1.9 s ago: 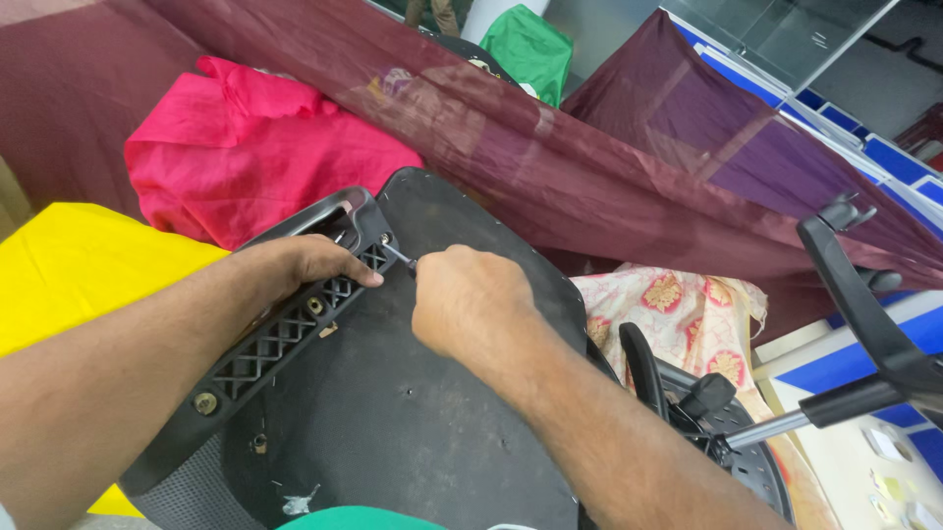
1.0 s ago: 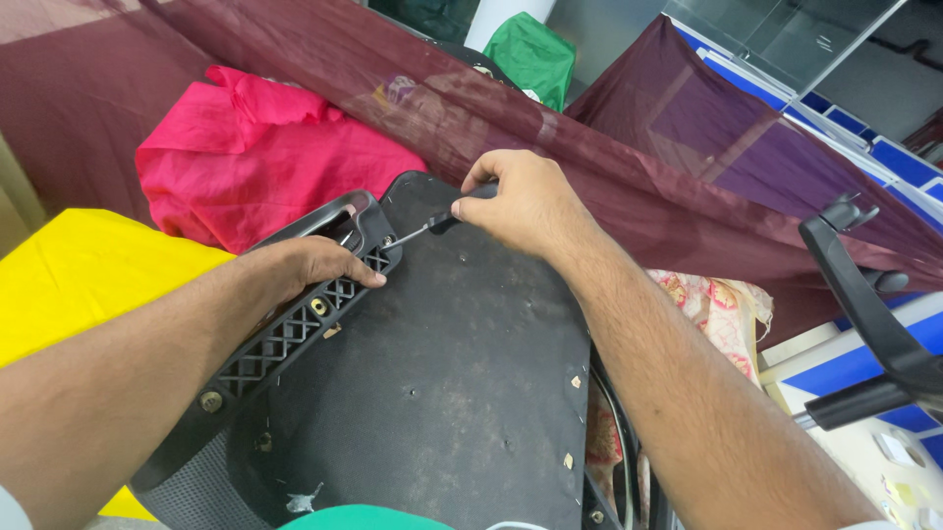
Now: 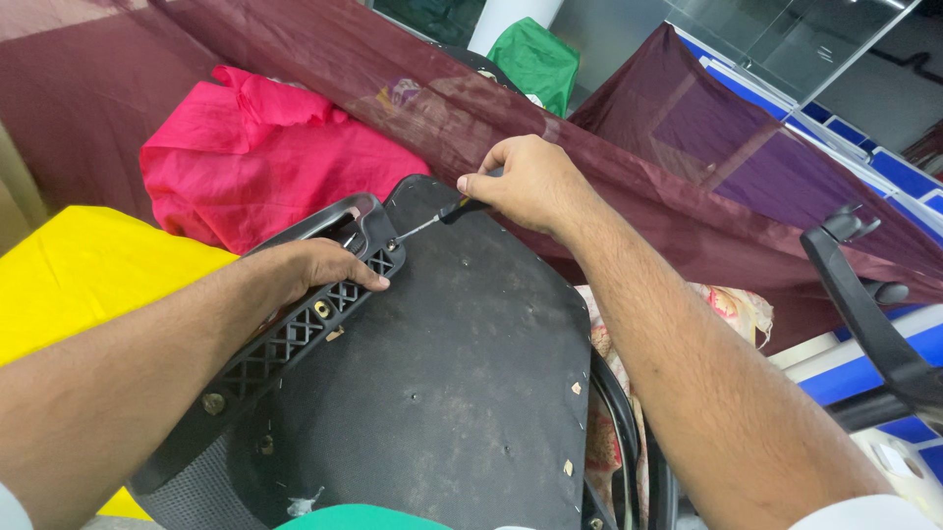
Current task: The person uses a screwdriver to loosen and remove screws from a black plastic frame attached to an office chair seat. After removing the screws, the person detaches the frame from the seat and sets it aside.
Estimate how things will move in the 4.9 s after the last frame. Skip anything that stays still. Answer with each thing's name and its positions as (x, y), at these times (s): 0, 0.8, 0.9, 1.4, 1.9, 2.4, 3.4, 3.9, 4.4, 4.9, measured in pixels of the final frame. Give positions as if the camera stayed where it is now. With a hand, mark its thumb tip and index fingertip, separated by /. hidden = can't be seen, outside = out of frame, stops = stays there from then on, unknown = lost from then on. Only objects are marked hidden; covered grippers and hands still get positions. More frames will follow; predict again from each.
black-handled screwdriver: (449, 213) (440, 214) (439, 214) (450, 216) (446, 218) (454, 229) (460, 255) (444, 243) (467, 251) (477, 249)
left hand: (383, 287)/(359, 278) (380, 289)/(362, 284) (378, 290)/(359, 284) (381, 289)/(364, 289) (379, 292)/(361, 289) (381, 293)/(360, 289) (383, 278)/(373, 265) (382, 282)/(369, 288) stops
right hand: (463, 189)/(486, 191) (451, 208)/(467, 182) (453, 209)/(463, 186) (465, 194)/(491, 202) (463, 217)/(473, 194) (471, 225)/(486, 213) (479, 265)/(485, 255) (467, 247)/(474, 235) (483, 260)/(487, 245) (495, 263)/(503, 249)

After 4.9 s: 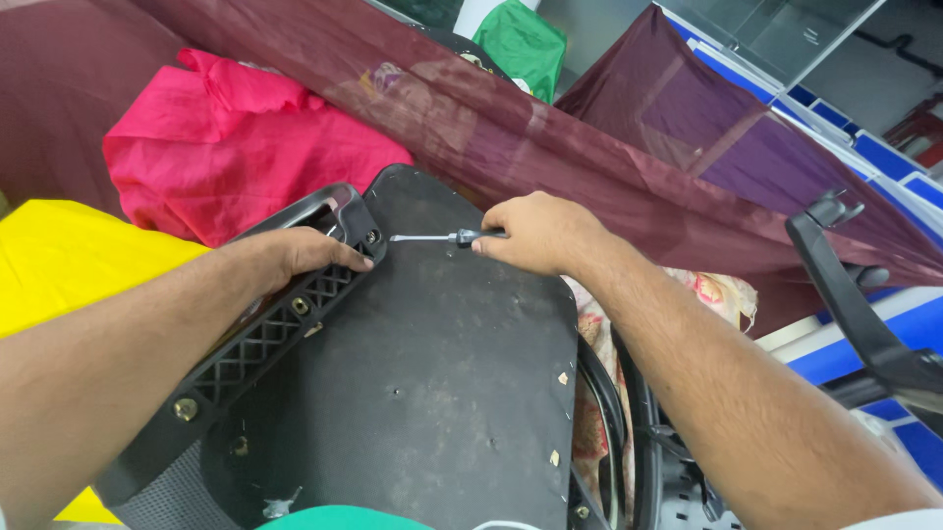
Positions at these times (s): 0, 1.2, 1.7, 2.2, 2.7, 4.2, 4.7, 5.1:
black-handled screwdriver: (464, 237) hidden (369, 237) (376, 255) (393, 249) (444, 196) (432, 194) (428, 186)
right hand: (482, 251)/(491, 237) (400, 285)/(405, 272) (389, 323)/(393, 285) (376, 337)/(389, 312) (428, 272)/(430, 258) (443, 180)/(468, 179) (437, 157)/(446, 162) (444, 133)/(463, 138)

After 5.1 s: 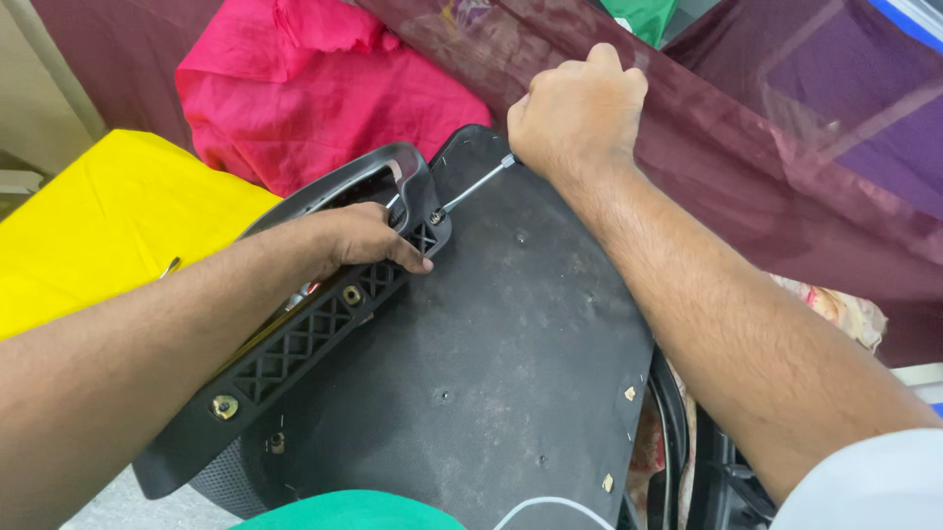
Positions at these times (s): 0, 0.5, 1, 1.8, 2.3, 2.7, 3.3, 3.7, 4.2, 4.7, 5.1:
black-handled screwdriver: (507, 162) (510, 186) (519, 189) (538, 193) (533, 191) (562, 185) (550, 185) (542, 174) (543, 178) (543, 183) (545, 175)
black plastic lattice frame: (305, 334) (304, 334) (305, 340) (311, 323) (313, 318) (325, 322) (334, 323) (341, 325) stops
left hand: (428, 266)/(414, 246) (425, 272)/(414, 257) (422, 280)/(414, 261) (429, 260)/(420, 254) (430, 256)/(425, 243) (450, 253)/(440, 242) (454, 253)/(443, 238) (458, 255)/(446, 238) (458, 256)/(444, 239) (454, 256)/(439, 233) (454, 257)/(438, 231)
right hand: (536, 98)/(558, 105) (530, 138)/(571, 150) (544, 147)/(557, 156) (567, 212)/(570, 174) (558, 205)/(565, 165) (594, 209)/(602, 158) (584, 205)/(586, 155) (576, 185)/(575, 138) (578, 190)/(576, 146) (558, 172)/(594, 138) (571, 192)/(568, 146)

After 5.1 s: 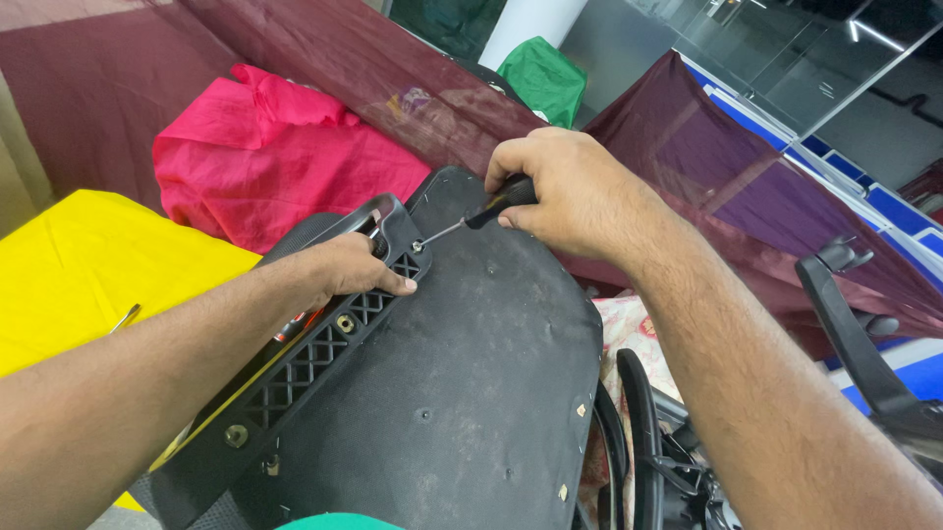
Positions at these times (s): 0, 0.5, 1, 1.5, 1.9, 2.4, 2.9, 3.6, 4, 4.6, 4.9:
black-handled screwdriver: (480, 215) (470, 203) (470, 200) (480, 206) (480, 217) (487, 213) (487, 207) (502, 219) (494, 218) (498, 228) (493, 218)
left hand: (409, 292)/(393, 273) (408, 291)/(397, 274) (407, 288)/(393, 275) (408, 289)/(390, 269) (408, 289)/(387, 271) (407, 290)/(390, 272) (408, 287)/(395, 276) (407, 285)/(385, 278) (397, 290)/(376, 285) stops
right hand: (501, 226)/(495, 193) (494, 183)/(507, 146) (496, 167)/(527, 125) (518, 157)/(546, 130) (516, 162)/(535, 154) (524, 166)/(544, 155) (525, 168)/(557, 158) (523, 174)/(548, 167) (511, 174)/(545, 160) (514, 201)/(558, 176) (516, 196)/(550, 184)

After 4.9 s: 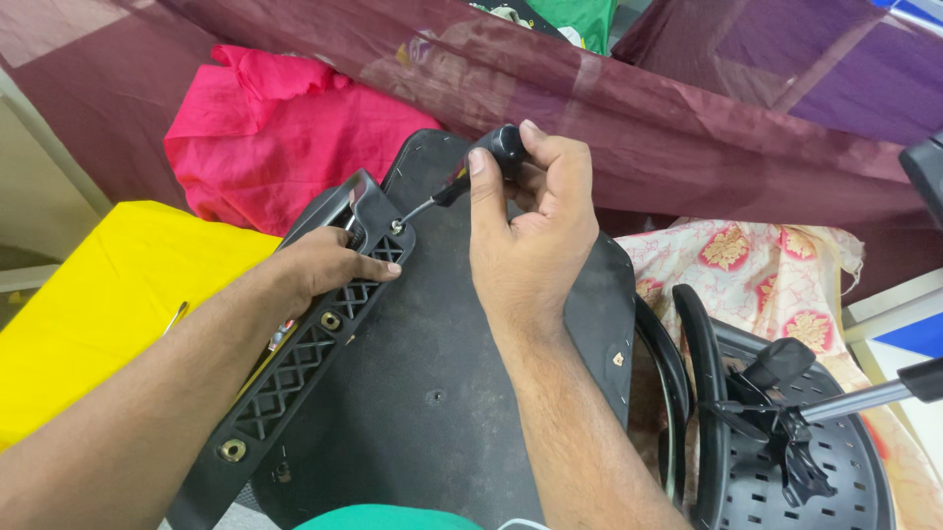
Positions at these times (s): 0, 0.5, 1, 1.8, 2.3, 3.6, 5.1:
right hand: (477, 155)/(519, 130) (479, 138)/(514, 126) (493, 147)/(525, 139) (517, 160)/(554, 122) (511, 152)/(564, 112) (510, 162)/(571, 113) (521, 153)/(565, 111)

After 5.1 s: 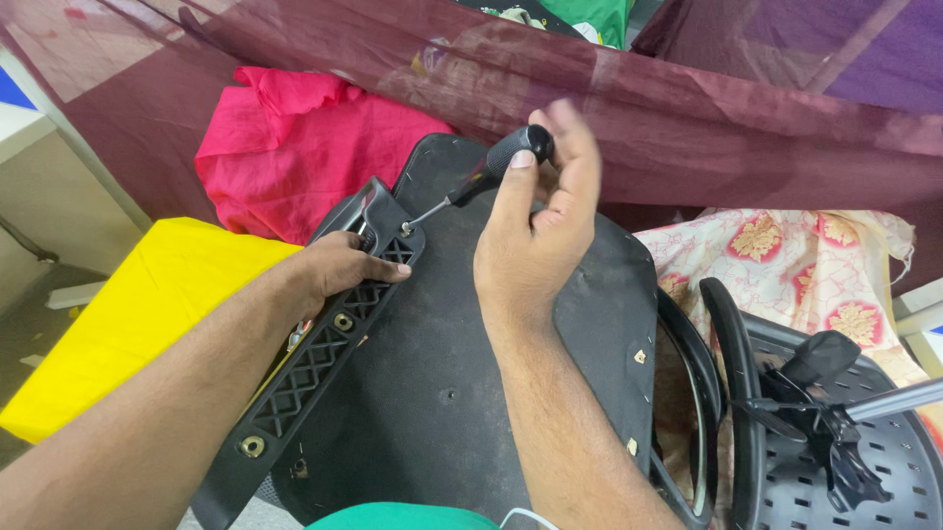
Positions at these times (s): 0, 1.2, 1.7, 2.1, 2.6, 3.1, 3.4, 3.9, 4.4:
black-handled screwdriver: (469, 188) (461, 186) (468, 205) (468, 210) (441, 192) (441, 187) (449, 190) (451, 183) (455, 184)
right hand: (519, 154)/(562, 109) (496, 156)/(525, 113) (487, 142)/(548, 163) (488, 143)/(544, 170) (447, 141)/(483, 135) (446, 140)/(484, 101) (466, 135)/(500, 118) (488, 132)/(511, 111) (505, 137)/(527, 99)

